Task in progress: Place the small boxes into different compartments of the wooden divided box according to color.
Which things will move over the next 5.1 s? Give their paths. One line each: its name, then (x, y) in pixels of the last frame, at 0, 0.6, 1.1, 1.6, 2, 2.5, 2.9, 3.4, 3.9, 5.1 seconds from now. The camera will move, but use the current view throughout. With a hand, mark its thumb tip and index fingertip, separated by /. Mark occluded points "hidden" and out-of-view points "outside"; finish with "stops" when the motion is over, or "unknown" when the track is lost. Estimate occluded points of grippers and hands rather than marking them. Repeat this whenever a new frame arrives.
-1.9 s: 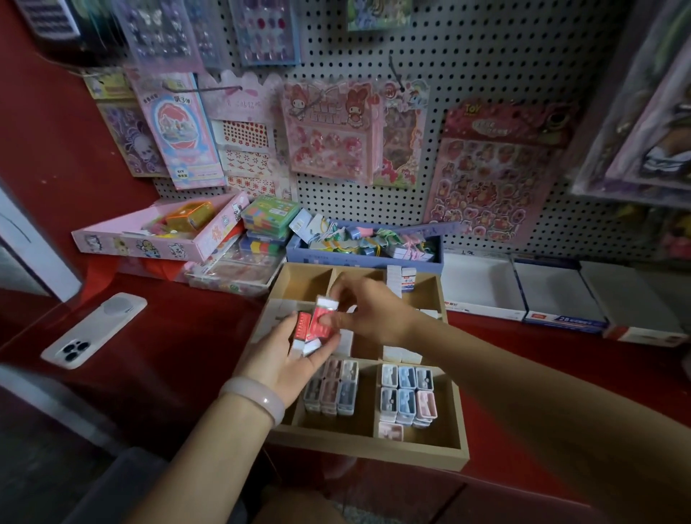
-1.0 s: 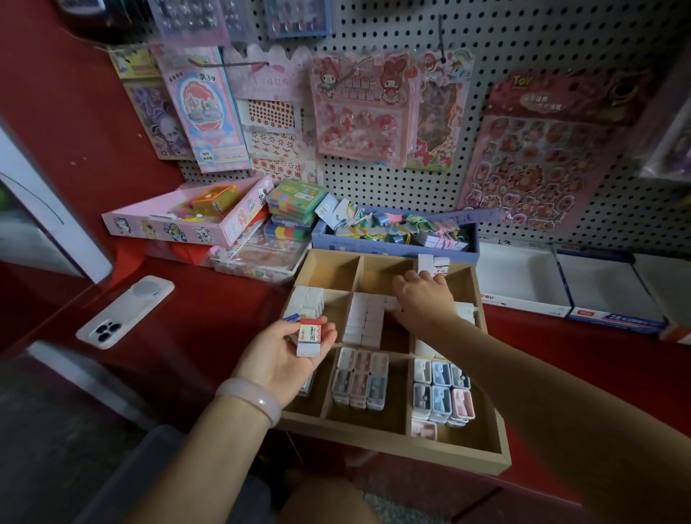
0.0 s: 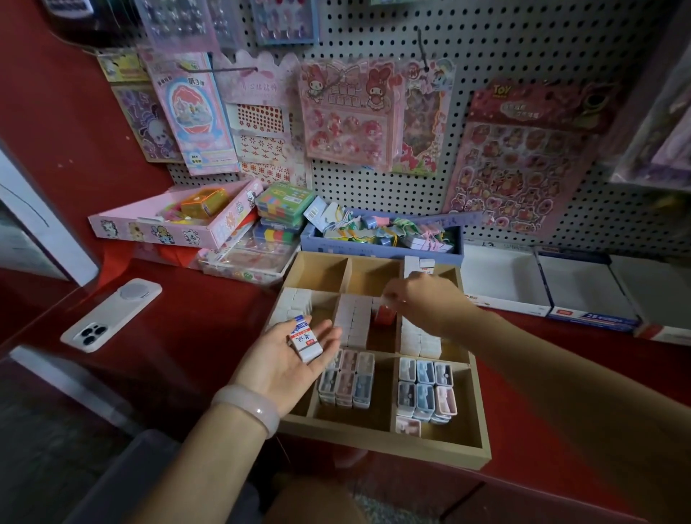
small blue and white box: (304, 339) (308, 338) (385, 319) (432, 269) (425, 268) (424, 276) hidden hidden hidden hidden
left hand: (306, 317)/(325, 315) (304, 316)/(328, 314) (352, 304)/(387, 310) (329, 295)/(346, 292) (331, 291)/(348, 284) (280, 284)/(294, 284) (47, 403)/(78, 384) outside outside outside
right hand: (384, 290)/(389, 293) (370, 306)/(373, 295) (384, 328)/(370, 311) (444, 262)/(442, 252) (439, 268)/(434, 247) (431, 247)/(422, 229) (122, 408)/(131, 403) (137, 515)/(138, 509) outside/(152, 516) (169, 520)/(159, 518)

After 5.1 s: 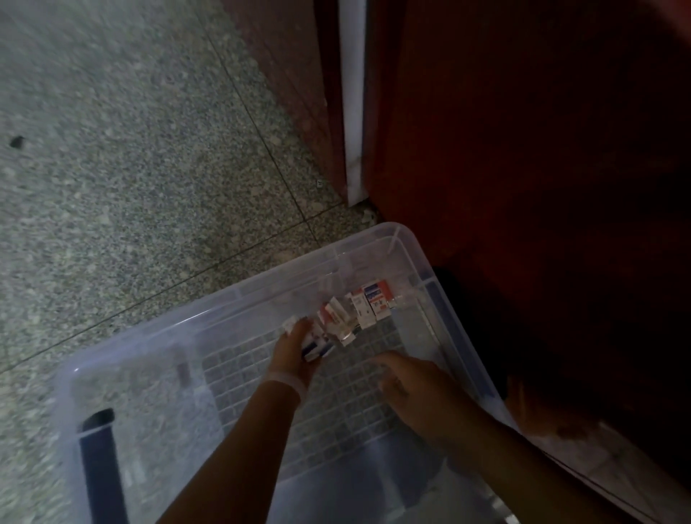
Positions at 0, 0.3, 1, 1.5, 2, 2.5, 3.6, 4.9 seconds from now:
handful of small white boxes: (311, 341) (297, 350) outside hidden hidden hidden hidden hidden
left hand: (314, 319)/(317, 320) (297, 332)/(300, 332) unknown
right hand: (377, 377)/(363, 355) (385, 375)/(378, 363) unknown

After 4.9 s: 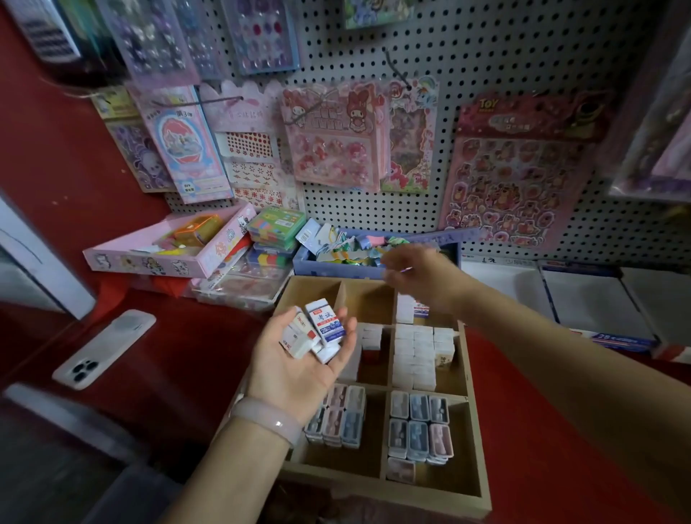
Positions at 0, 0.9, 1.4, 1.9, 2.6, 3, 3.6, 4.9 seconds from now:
handful of small white boxes: (310, 334) (311, 340) (295, 345) (313, 355) (301, 372) (290, 377) hidden hidden
small blue and white box: (325, 321) (424, 300) (422, 300) hidden hidden hidden hidden hidden
small blue and white box: (327, 350) (326, 340) (315, 345) (344, 366) (422, 304) (422, 309) hidden hidden
small red and white box: hidden hidden hidden hidden hidden (302, 381) (306, 373) (364, 359)
small white box: hidden hidden hidden hidden hidden hidden (278, 401) (242, 420)
left hand: (303, 301)/(336, 302) (312, 309)/(341, 311) (297, 316)/(332, 316) (323, 322)/(353, 329) (316, 342)/(341, 346) (303, 343)/(329, 349) (283, 359)/(323, 355) (238, 419)/(238, 415)
right hand: (382, 272)/(380, 261) (434, 295)/(435, 294) (415, 293)/(420, 272) (350, 361)/(335, 343) (428, 297)/(432, 296) (421, 304)/(433, 296) (306, 363)/(309, 359) (343, 340)/(356, 329)

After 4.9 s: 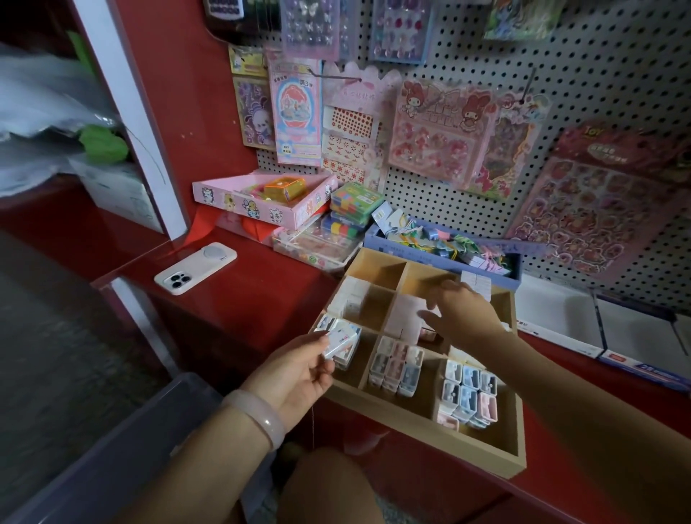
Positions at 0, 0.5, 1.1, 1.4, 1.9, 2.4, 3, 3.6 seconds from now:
small white box: (338, 340) (332, 334) (352, 304) (350, 307) hidden hidden hidden hidden
handful of assorted small boxes: hidden (187, 450) (187, 450) (187, 450) (187, 450) (187, 450) (196, 440) (200, 438)
left hand: (333, 339)/(337, 336) (322, 346)/(326, 339) (259, 354)/(277, 348) (258, 358)/(274, 352) (158, 355)/(173, 349) (122, 485)/(126, 482) (190, 435)/(186, 454) (195, 434)/(198, 441)
right hand: (415, 307)/(426, 301) (345, 324)/(345, 321) (353, 299)/(354, 276) (349, 301)/(359, 296) (252, 278)/(259, 272) (174, 441)/(168, 428) (186, 460)/(184, 461) (184, 457)/(182, 457)

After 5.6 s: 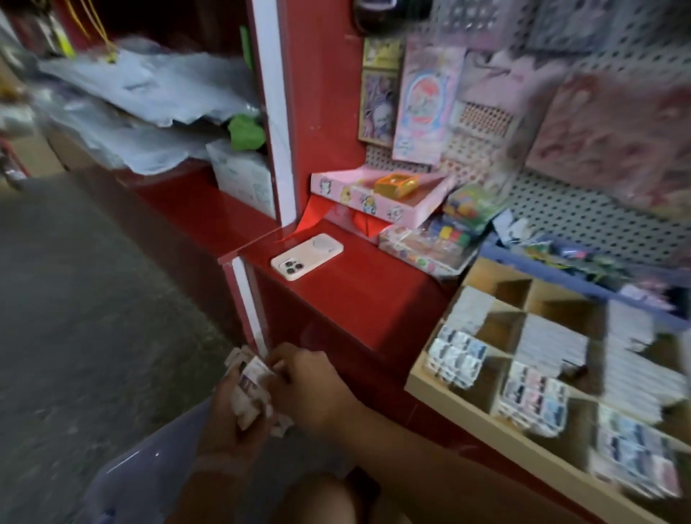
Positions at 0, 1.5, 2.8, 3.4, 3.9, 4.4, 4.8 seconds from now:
handful of assorted small boxes: (250, 394) (430, 293) (526, 313) (568, 314) (579, 321) (596, 326) (587, 322)
small white box: (257, 375) (477, 322) hidden hidden hidden hidden hidden
small blue and white box: hidden (464, 283) (663, 284) (649, 334) (644, 340) (648, 343) (651, 346)
small blue and white box: hidden (423, 277) (521, 295) (564, 299) (576, 305) (596, 312) (585, 308)
left hand: (281, 373)/(272, 365) (424, 262)/(427, 260) (513, 277)/(532, 288) (569, 282)/(568, 290) (588, 287)/(571, 284) (592, 290)/(613, 302) (582, 287)/(601, 296)
right hand: (262, 371)/(262, 361) (482, 306)/(473, 294) (648, 281)/(639, 278) (647, 337)/(649, 332) (637, 332)/(650, 332) (602, 296)/(596, 319) (671, 288)/(664, 300)

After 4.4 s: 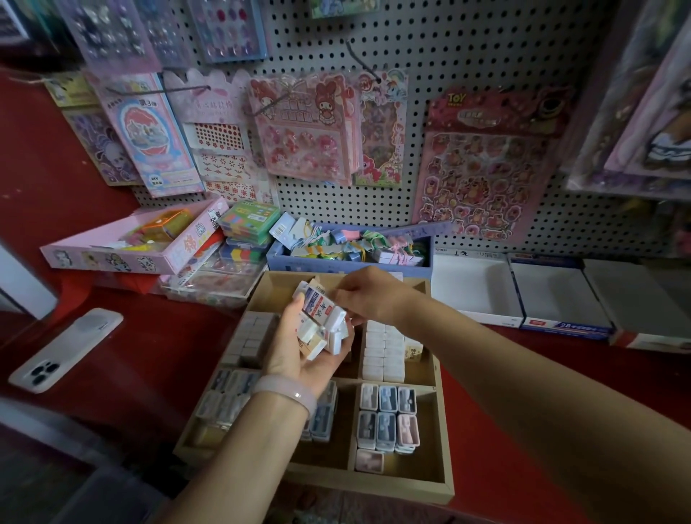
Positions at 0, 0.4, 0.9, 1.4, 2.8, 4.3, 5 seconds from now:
handful of assorted small boxes: (318, 322) (313, 321) (322, 324) (320, 327) (297, 335) (296, 355) (289, 358)
small beige box: hidden (368, 265) (413, 343) (414, 350) stops
small blue and white box: (320, 307) (312, 306) (322, 309) (319, 314) (395, 298) hidden hidden
small blue and white box: hidden hidden hidden hidden (293, 306) (397, 296) (396, 297)
left hand: (311, 287)/(330, 292) (306, 287)/(318, 291) (314, 288)/(325, 293) (311, 290)/(324, 297) (286, 298)/(296, 305) (296, 318)/(309, 322) (287, 319)/(302, 320)
right hand: (323, 289)/(334, 307) (374, 258)/(378, 269) (411, 345)/(420, 334) (413, 355)/(424, 324) (398, 286)/(399, 284) (402, 279)/(408, 277) (400, 283)/(403, 283)

